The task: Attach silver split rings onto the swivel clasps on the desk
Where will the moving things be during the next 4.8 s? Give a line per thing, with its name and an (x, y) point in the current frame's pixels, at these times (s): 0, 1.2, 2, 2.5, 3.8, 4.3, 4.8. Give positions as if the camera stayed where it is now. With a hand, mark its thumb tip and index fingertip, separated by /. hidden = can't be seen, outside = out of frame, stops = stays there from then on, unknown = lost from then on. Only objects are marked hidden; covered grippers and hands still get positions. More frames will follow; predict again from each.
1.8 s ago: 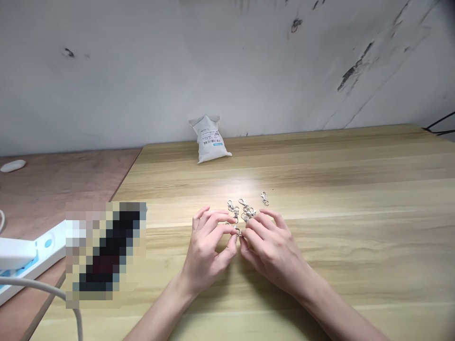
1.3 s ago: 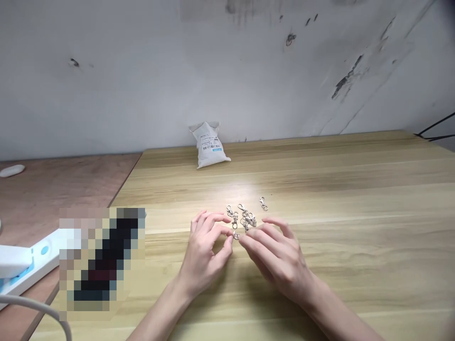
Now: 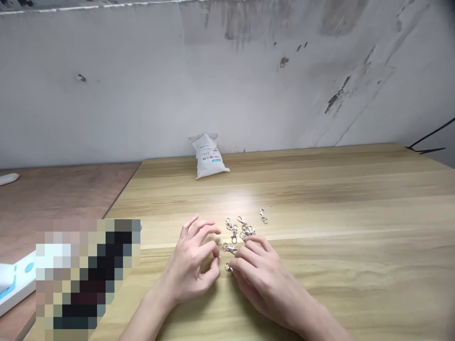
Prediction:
silver swivel clasp: (229, 248) (232, 246) (232, 245) (234, 249) (238, 256) (233, 248) (228, 245)
left hand: (215, 256)/(219, 259) (227, 248)/(230, 252) (225, 248)/(230, 250) (230, 249)/(233, 255) (234, 259)/(235, 261) (226, 251)/(227, 254) (220, 244)/(223, 246)
right hand: (242, 265)/(234, 271) (237, 249)/(234, 255) (241, 247)/(232, 245) (242, 251)/(236, 256) (242, 253)/(243, 263) (239, 250)/(234, 253) (239, 252)/(230, 246)

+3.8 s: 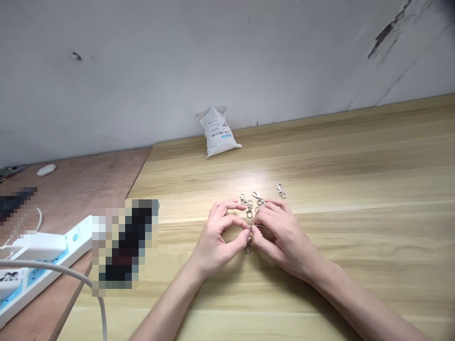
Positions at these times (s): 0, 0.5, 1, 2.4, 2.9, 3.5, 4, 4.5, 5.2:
silver swivel clasp: (251, 228) (246, 222) (241, 219) hidden (249, 231) stops
silver swivel clasp: (250, 209) (250, 209) (250, 209) (250, 209) (250, 209) (250, 209) (249, 211) (256, 213) (255, 219)
left hand: (247, 232)/(249, 234) (239, 225)/(240, 228) (233, 218)/(236, 220) (242, 228)/(246, 232) (243, 227)/(245, 232) (231, 227)/(234, 231) (238, 225)/(246, 218) (241, 219)/(250, 211) (249, 229)/(252, 232)
right hand: (256, 226)/(257, 235) (253, 223)/(247, 226) (252, 226)/(243, 220) (253, 228)/(246, 223) (253, 227)/(254, 231) (255, 215)/(250, 209) (258, 216)/(252, 214) (262, 222)/(257, 226) (255, 228)/(247, 226)

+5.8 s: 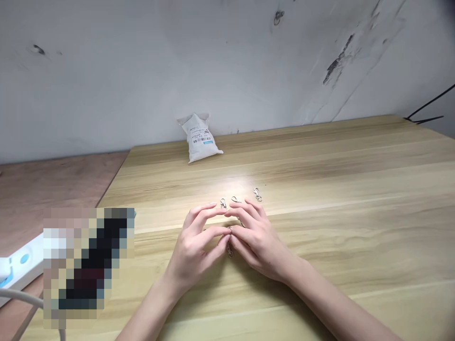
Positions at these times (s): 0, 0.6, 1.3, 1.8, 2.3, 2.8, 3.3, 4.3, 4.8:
silver swivel clasp: (229, 239) (229, 239) (229, 239) (229, 239) (229, 239) (228, 239) (218, 233) (211, 242) (216, 258)
silver swivel clasp: (230, 230) (221, 238) (228, 238) (233, 231) (229, 245) hidden hidden hidden hidden
small silver split ring: hidden hidden hidden hidden hidden (205, 232) (209, 231) (216, 229) (216, 229)
left hand: (223, 234)/(232, 233) (219, 228)/(223, 229) (221, 231)/(229, 231) (220, 232)/(225, 235) (209, 225)/(213, 227) (201, 229)/(202, 229) (206, 229)/(208, 222) (220, 245)/(215, 213) (221, 241)/(216, 213)
right hand: (232, 235)/(228, 238) (232, 235)/(228, 236) (231, 242)/(226, 240) (245, 225)/(238, 228) (233, 260)/(227, 265) (239, 238)/(234, 244) (231, 237)/(224, 234) (227, 246)/(222, 240) (236, 232)/(226, 229)

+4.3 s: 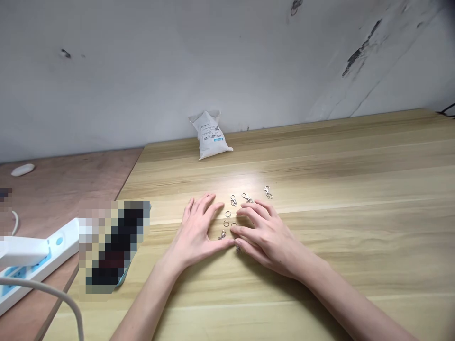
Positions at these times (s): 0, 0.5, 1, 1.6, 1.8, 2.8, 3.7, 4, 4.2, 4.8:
silver swivel clasp: (237, 247) (246, 248) (271, 265) stops
silver swivel clasp: (222, 235) (228, 250) (232, 262) (240, 280) stops
silver swivel clasp: (233, 200) (233, 200) (233, 200) (233, 200) (233, 200) (238, 215) (243, 224) stops
left hand: (230, 238)/(225, 208) (231, 235)/(227, 208) (231, 227)/(239, 224) (219, 217)/(220, 218) (225, 215)/(229, 210) (236, 211)/(238, 215) (238, 228)/(242, 227) (237, 228)/(243, 229) (235, 228)/(240, 230) (236, 228)/(237, 232)
right hand: (238, 239)/(232, 234) (247, 227)/(237, 223) (235, 267)/(234, 272) (245, 252)/(246, 260) (241, 256)/(242, 264) (251, 221)/(245, 219) (244, 231)/(238, 229) stops

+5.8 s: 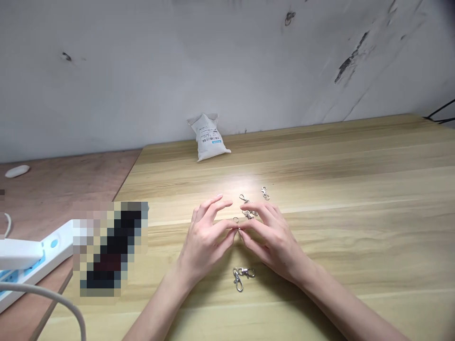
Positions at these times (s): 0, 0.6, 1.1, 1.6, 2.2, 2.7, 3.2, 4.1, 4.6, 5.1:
left hand: (231, 228)/(238, 229) (234, 234)/(240, 236) (236, 235)/(241, 236) (237, 234)/(237, 236) (237, 237)/(240, 237) (235, 245)/(237, 246) stops
right hand: (245, 229)/(240, 230) (241, 240)/(235, 243) (242, 239)/(237, 244) (241, 239)/(238, 245) (242, 237)/(237, 242) (243, 244)/(237, 251) (241, 246)/(233, 251) (243, 246)/(238, 253) (241, 247)/(232, 250) (242, 243)/(244, 254)

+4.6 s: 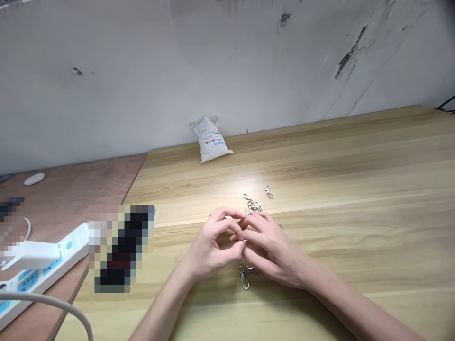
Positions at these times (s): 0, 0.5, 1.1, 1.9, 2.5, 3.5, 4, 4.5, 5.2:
small silver split ring: hidden hidden (242, 241) (243, 233) (244, 234) (246, 232) (245, 228) stops
left hand: (240, 243)/(242, 245) (239, 243)/(243, 243) (238, 242)/(242, 243) (238, 235)/(244, 235) (238, 235)/(247, 235) (242, 237)/(249, 236) (240, 232)/(245, 232) (241, 230)/(247, 229) (241, 228)/(246, 230)
right hand: (246, 245)/(237, 248) (247, 241)/(248, 252) (245, 237)/(251, 248) (248, 233)/(253, 242) (247, 235)/(253, 244) (249, 228)/(250, 238) stops

